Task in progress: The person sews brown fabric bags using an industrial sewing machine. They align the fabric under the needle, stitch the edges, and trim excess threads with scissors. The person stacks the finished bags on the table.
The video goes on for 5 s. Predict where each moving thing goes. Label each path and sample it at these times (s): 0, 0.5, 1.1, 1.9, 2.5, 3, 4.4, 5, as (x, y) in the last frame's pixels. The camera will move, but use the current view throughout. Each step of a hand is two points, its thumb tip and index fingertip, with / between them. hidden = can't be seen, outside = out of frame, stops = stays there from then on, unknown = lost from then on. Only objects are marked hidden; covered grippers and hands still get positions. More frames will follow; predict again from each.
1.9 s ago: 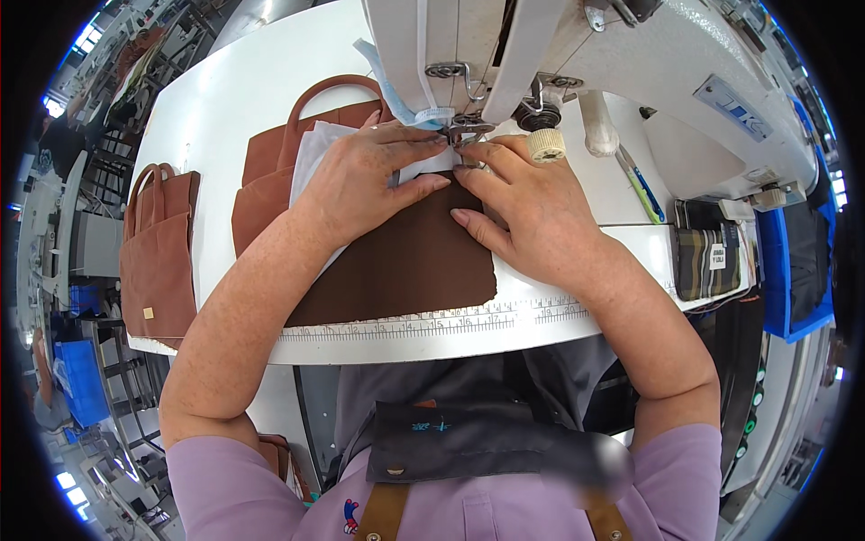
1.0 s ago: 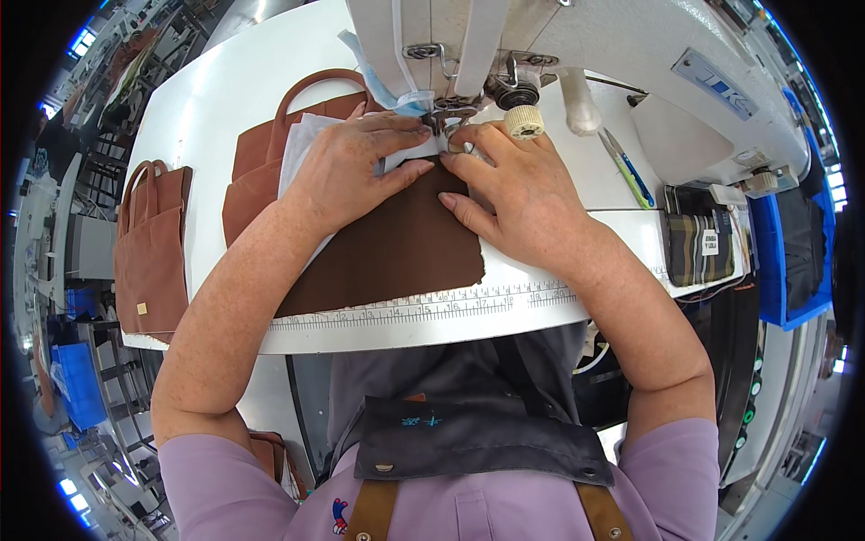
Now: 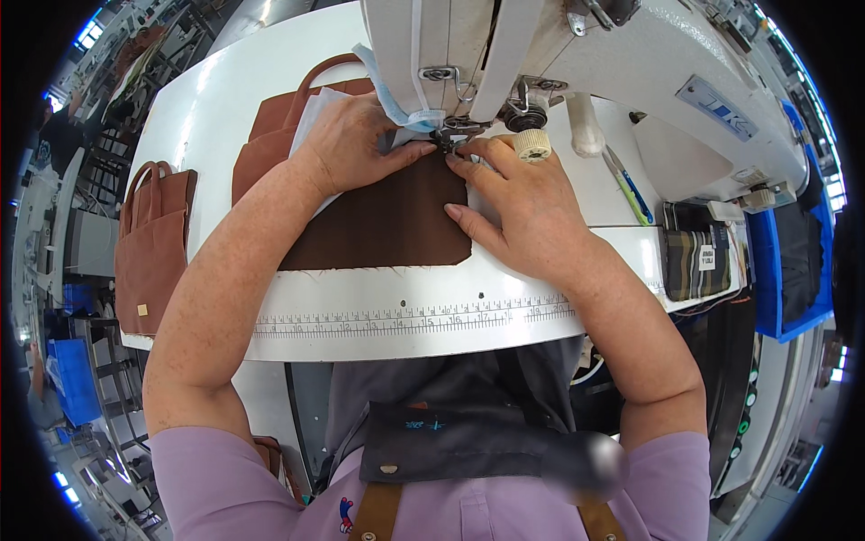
brown fabric bag panel with handle and lining: (349, 176) (349, 152) (346, 128) (340, 117) (338, 111) (334, 108) (334, 304) (329, 298)
left hand: (426, 146)/(413, 124) (421, 136)/(421, 103) (415, 171)/(418, 145) (420, 167)/(430, 154) (421, 162)/(427, 151) (406, 141)/(398, 120) (320, 284)/(304, 240) (343, 285)/(315, 256)
right hand: (458, 207)/(462, 163) (463, 207)/(465, 171) (462, 205)/(464, 173) (465, 195)/(466, 165) (534, 98)/(507, 130) (505, 134)/(483, 157) (465, 199)/(466, 187) (428, 269)/(414, 232)

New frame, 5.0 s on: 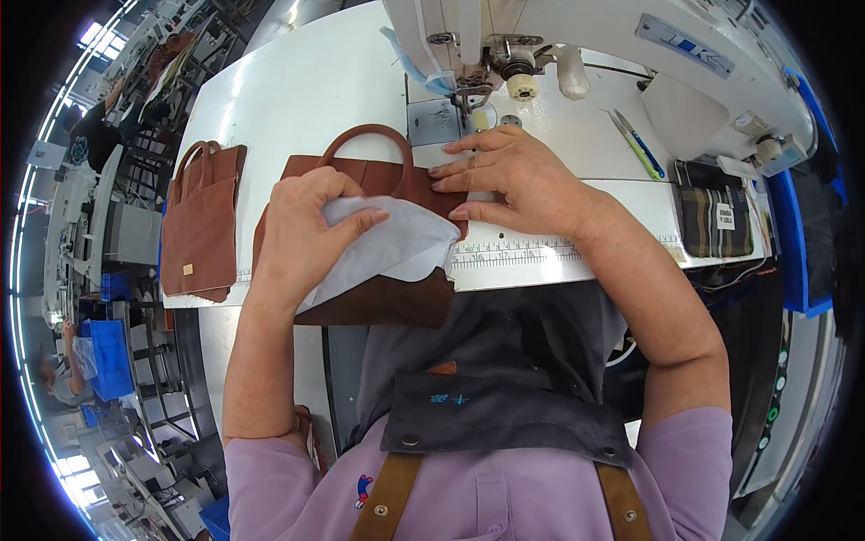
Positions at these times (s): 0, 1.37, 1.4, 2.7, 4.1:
brown fabric bag panel with handle and lining: (368, 241) (391, 290) (390, 291) (303, 369) (230, 426)
left hand: (381, 228)/(357, 205) (473, 338)/(450, 253) (473, 338)/(450, 254) (262, 405)/(247, 382) (247, 470)/(250, 470)
right hand: (457, 218)/(446, 187) (477, 310)/(474, 308) (475, 308)/(471, 308) (478, 305)/(481, 289) (491, 246)/(488, 248)

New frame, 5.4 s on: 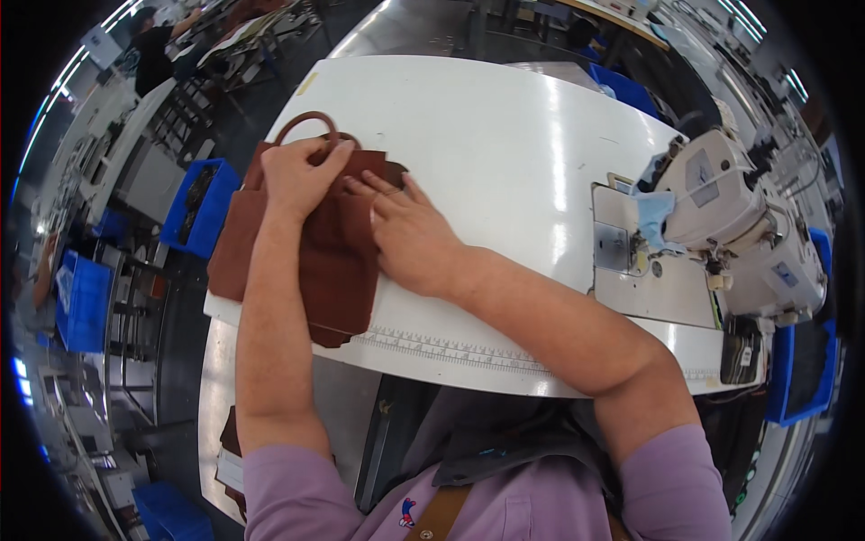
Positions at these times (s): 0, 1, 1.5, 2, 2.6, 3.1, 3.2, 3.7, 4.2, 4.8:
brown fabric bag panel with handle and gold tag: (300, 250) (251, 251) (294, 302) (472, 453) (570, 357) (568, 365) (578, 365) (565, 371) (578, 384) (561, 391)
left hand: (347, 145)/(328, 155) (209, 142)/(221, 141) unknown
right hand: (367, 242)/(361, 214) (315, 288)/(305, 207) (316, 272)/(310, 203) (323, 266)/(322, 202) (517, 413)/(484, 422) (662, 392)/(647, 398) (691, 380)/(681, 383) (612, 353)/(631, 302) (642, 332)/(649, 291) (616, 316)/(626, 305)

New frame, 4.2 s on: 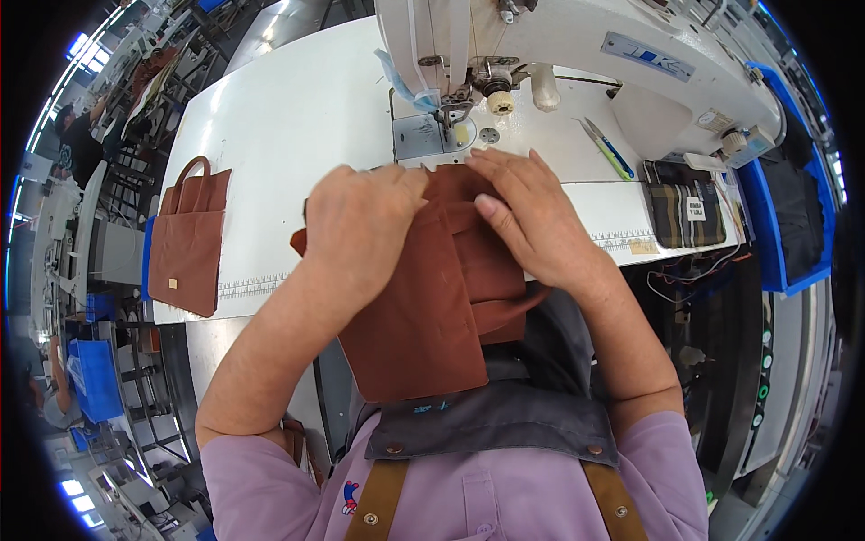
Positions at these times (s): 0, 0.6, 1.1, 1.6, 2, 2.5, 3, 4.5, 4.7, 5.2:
brown fabric bag panel with handle and gold tag: (426, 287) (432, 302) (436, 299) (427, 322) (421, 315) (417, 323) (416, 323) (446, 270) (451, 257) (456, 248)
left hand: (420, 199)/(407, 189) (406, 216)/(426, 188) (440, 246)/(445, 233) (453, 275)/(438, 243) (432, 274)/(419, 254) (409, 289)/(404, 277) (417, 288)/(400, 282) (446, 169)/(431, 159) (438, 152)/(425, 142) (429, 138)/(430, 127)
right hand: (478, 209)/(477, 162) (460, 204)/(473, 189) (468, 226)/(487, 202) (478, 285)/(485, 261) (471, 278)/(475, 262) (472, 286)/(477, 274) (476, 285)/(483, 282) (480, 164)/(477, 157) (480, 158)/(473, 151) (486, 155)/(467, 144)

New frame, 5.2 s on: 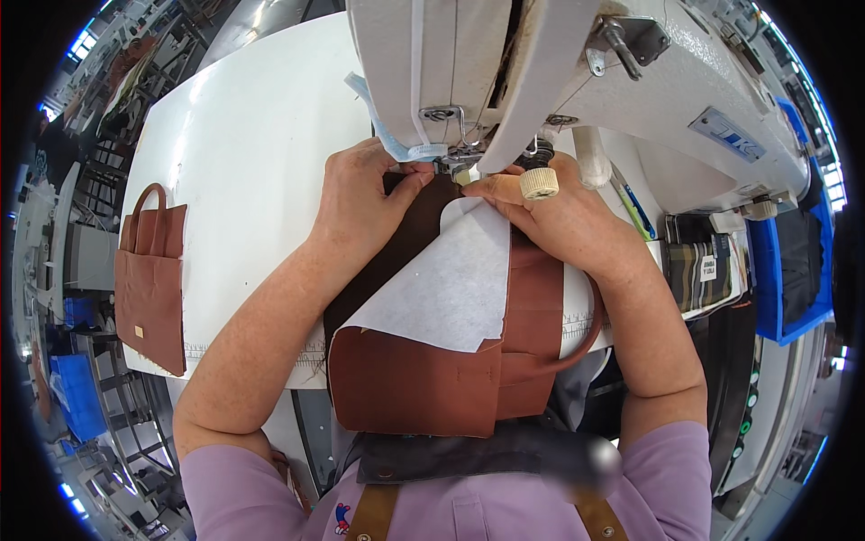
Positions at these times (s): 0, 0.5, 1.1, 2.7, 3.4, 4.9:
brown fabric bag panel with handle and gold tag: (449, 314) (445, 308) (436, 305) (353, 241) (343, 219) (344, 217)
left hand: (421, 175)/(422, 161) (421, 168)/(415, 152) (429, 185)/(423, 174) (435, 247)/(442, 197) (410, 241)/(435, 203) (431, 244)/(447, 207)
right hand: (489, 201)/(467, 184) (489, 194)/(468, 177) (487, 183)/(469, 170) (471, 238)/(467, 207) (464, 245)/(472, 221) (469, 229)/(466, 183)

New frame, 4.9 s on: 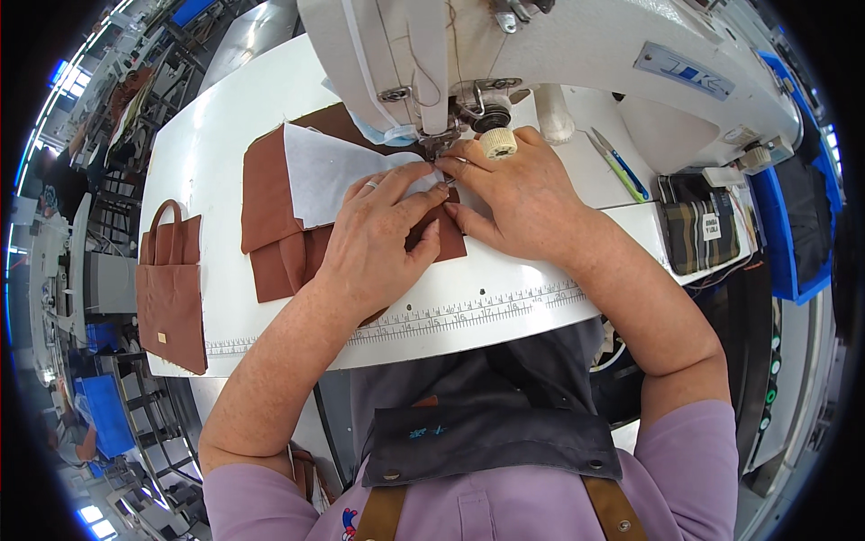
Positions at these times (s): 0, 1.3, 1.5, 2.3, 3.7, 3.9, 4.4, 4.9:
brown fabric bag panel with handle and gold tag: (345, 210) (352, 212) (349, 210) (336, 209) (270, 170) (262, 167) (194, 202) (194, 202)
left hand: (428, 227)/(439, 191) (412, 218)/(431, 185) (412, 218)/(431, 185) (422, 220)/(434, 184) (293, 197)/(322, 168) (293, 189)/(319, 161) (378, 88)/(354, 73) (214, 87)/(285, 93)
right hand: (462, 210)/(455, 167) (447, 204)/(450, 172) (449, 207)/(450, 172) (458, 204)/(454, 162) (452, 190)/(452, 164) (456, 189)/(451, 161) (464, 183)/(460, 160) (465, 180)/(459, 157)

